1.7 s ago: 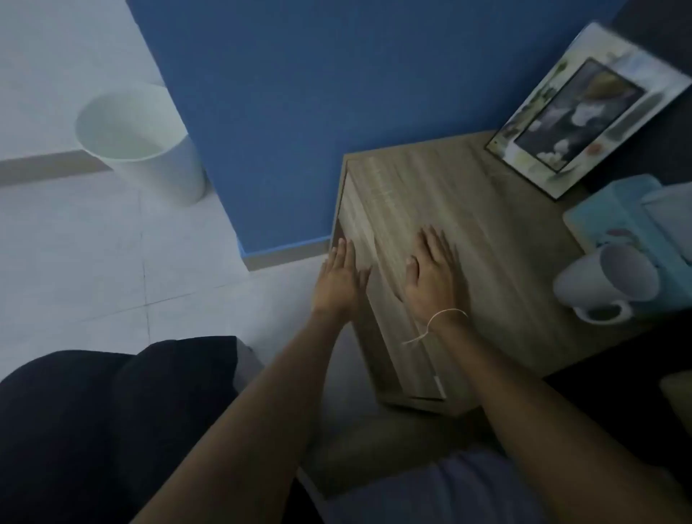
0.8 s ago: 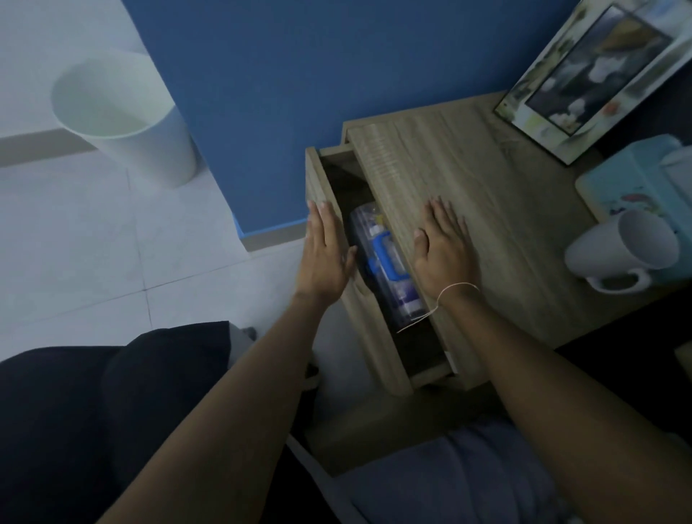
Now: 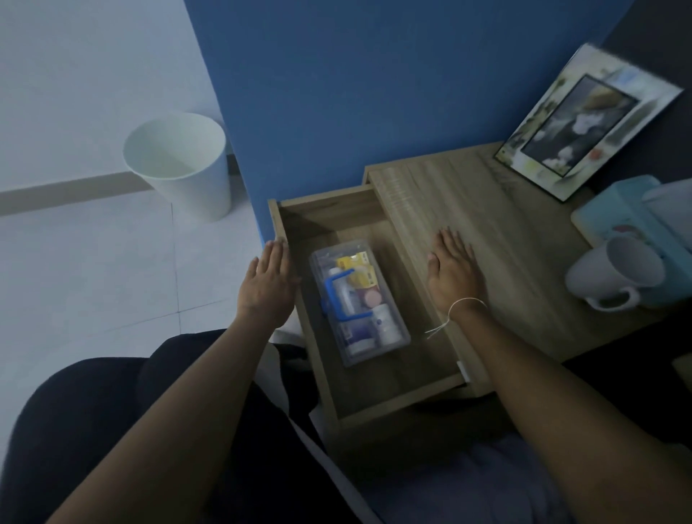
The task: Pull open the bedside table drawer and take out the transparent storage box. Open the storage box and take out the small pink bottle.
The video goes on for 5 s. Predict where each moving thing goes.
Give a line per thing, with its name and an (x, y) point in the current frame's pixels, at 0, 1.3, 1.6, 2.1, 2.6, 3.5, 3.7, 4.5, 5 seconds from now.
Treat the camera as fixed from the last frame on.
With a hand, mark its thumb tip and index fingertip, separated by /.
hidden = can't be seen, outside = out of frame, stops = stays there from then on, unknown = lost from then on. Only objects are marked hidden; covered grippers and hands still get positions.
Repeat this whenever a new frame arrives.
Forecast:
clear storage box with blue handle: (358, 301) (349, 285) (351, 282) (356, 230) (445, 203) (459, 186) (460, 172) (464, 165) (464, 163)
left hand: (297, 273)/(285, 239) (359, 252)/(343, 248) (359, 245)/(343, 248) (368, 159)/(339, 169) (430, 156)/(406, 155) (428, 189)/(429, 154) (432, 176)/(432, 143) (437, 172)/(425, 137) (435, 170)/(411, 171)
right hand: (435, 256)/(439, 233) (325, 342)/(365, 278) (324, 338)/(363, 274) (329, 281)/(380, 193) (443, 255)/(462, 166) (480, 208)/(499, 186) (484, 193)/(499, 174) (483, 183)/(500, 162) (459, 196)/(495, 156)

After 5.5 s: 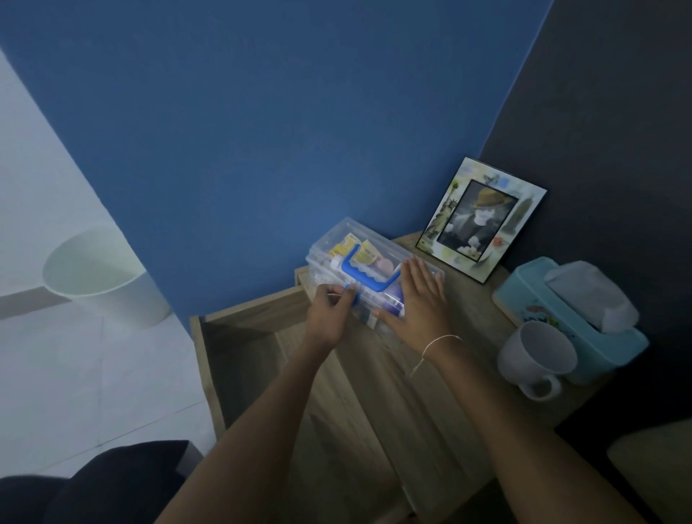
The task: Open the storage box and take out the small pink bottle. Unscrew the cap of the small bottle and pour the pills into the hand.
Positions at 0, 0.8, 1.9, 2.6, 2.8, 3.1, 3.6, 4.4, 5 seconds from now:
clear storage box with blue handle: (374, 273) (379, 276) (386, 282) (387, 280) (384, 281) (381, 281) (383, 280) (382, 288) (382, 288)
pink bottle cap: (384, 265) (384, 265) (384, 265) (384, 265) (384, 265) (391, 270) (393, 271) (355, 355) (392, 401)
small clear pill bottle: hidden hidden hidden hidden hidden hidden hidden (351, 351) (387, 396)
left hand: (353, 284)/(345, 291) (339, 280)/(317, 249) (351, 250)/(340, 220) (371, 252)/(370, 229) (378, 260)/(380, 248) (391, 272)/(382, 272) (396, 278)/(386, 271) (361, 351)/(360, 336) (396, 405)/(394, 373)
right hand: (377, 304)/(406, 257) (393, 310)/(436, 278) (437, 249)/(474, 229) (415, 285)/(442, 263) (415, 289)/(439, 268) (415, 291)/(437, 272) (415, 292)/(438, 272) (378, 383)/(404, 347) (396, 386)/(379, 386)

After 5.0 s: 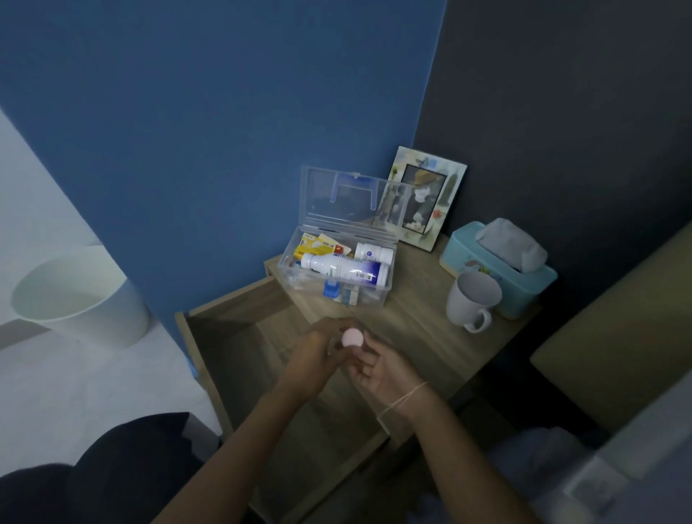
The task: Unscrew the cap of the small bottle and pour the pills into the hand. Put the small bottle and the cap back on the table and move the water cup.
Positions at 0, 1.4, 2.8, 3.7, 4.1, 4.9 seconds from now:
pink bottle cap: (353, 338) (378, 337) (382, 339) (368, 360) stops
small clear pill bottle: (353, 344) (378, 340) (383, 344) (391, 373) (393, 372) (396, 371)
left hand: (359, 346)/(355, 323) (387, 342)/(386, 316) (381, 344)/(391, 329) (373, 363)/(372, 349) (375, 362)/(372, 343) (356, 352)/(361, 317)
right hand: (360, 335)/(346, 339) (382, 330)/(361, 338) (387, 344)/(375, 338) (383, 382)/(387, 361) (381, 382)/(392, 355) (403, 349)/(425, 329)

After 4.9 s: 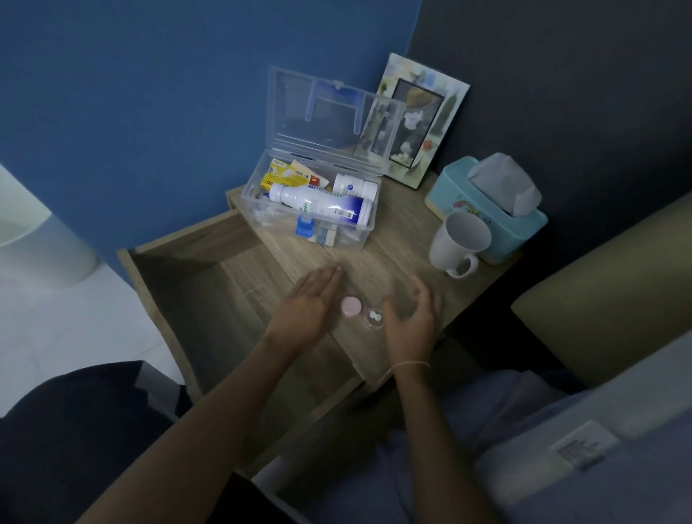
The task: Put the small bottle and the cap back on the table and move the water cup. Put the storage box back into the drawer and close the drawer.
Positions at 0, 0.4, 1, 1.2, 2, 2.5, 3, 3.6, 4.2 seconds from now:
white mug: (460, 242) (457, 236) (459, 241) (460, 242) (408, 270) (404, 272) stops
left hand: (332, 298)/(338, 260) (330, 273)/(324, 247) (329, 275)/(322, 250) (329, 275)/(322, 248) (327, 285)/(319, 255) (326, 288)/(314, 258) (289, 250)/(278, 214) (269, 196)/(251, 171) (266, 182)/(246, 144)
right hand: (384, 295)/(408, 274) (426, 244)/(464, 221) (446, 253)/(468, 263) (448, 256)/(463, 268) (397, 292)/(416, 305) (394, 290)/(426, 286) (338, 241)/(364, 207) (364, 110)/(390, 80) (344, 205)/(346, 169)

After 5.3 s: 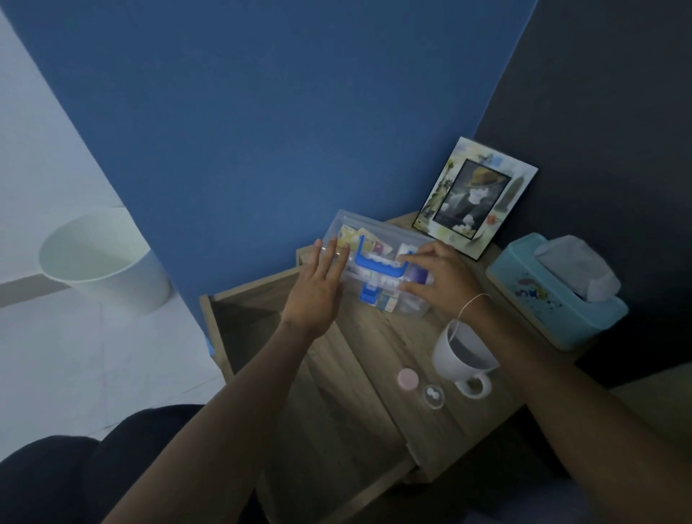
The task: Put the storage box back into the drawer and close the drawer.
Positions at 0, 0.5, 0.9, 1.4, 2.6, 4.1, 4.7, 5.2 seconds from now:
clear storage box with blue handle: (378, 264) (372, 264) (371, 262) (372, 261) (379, 263) (291, 329) (280, 375) (286, 378)
left hand: (340, 282)/(342, 243) (353, 296)/(354, 289) (368, 298)/(361, 287) (373, 285)/(354, 281) (367, 269)/(343, 228) (270, 307)/(258, 288) (273, 358)/(239, 343) (291, 368)/(250, 347)
right hand: (400, 288)/(405, 251) (396, 296)/(416, 238) (393, 295)/(416, 236) (392, 296)/(413, 238) (404, 255)/(417, 229) (309, 302)/(318, 310) (299, 359)/(311, 348) (309, 366)/(323, 343)

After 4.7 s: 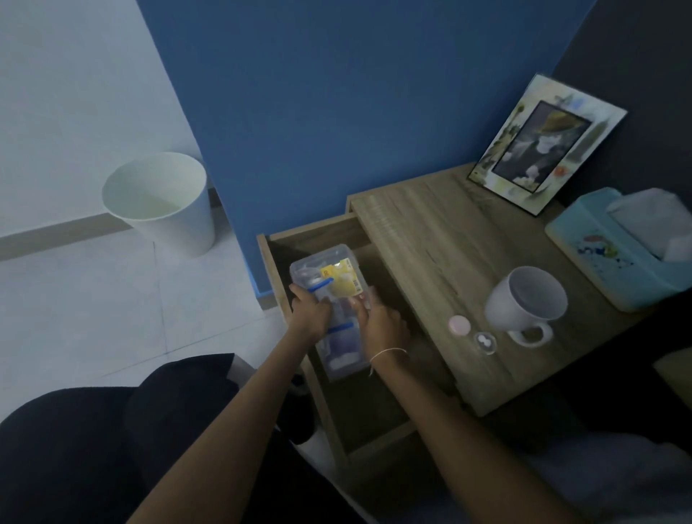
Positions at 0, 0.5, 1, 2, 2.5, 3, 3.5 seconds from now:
wooden drawer: (351, 335) (351, 335) (351, 335) (351, 335) (369, 338) (387, 318) (399, 323)
left hand: (328, 296)/(294, 281) (343, 307)/(303, 286) (337, 308)/(323, 281) (299, 275)/(266, 263) (311, 275)/(294, 249) (354, 267)/(349, 252) (376, 285)/(379, 261)
right hand: (353, 298)/(363, 290) (359, 308)/(371, 288) (352, 323)/(358, 295) (398, 243)/(403, 222) stops

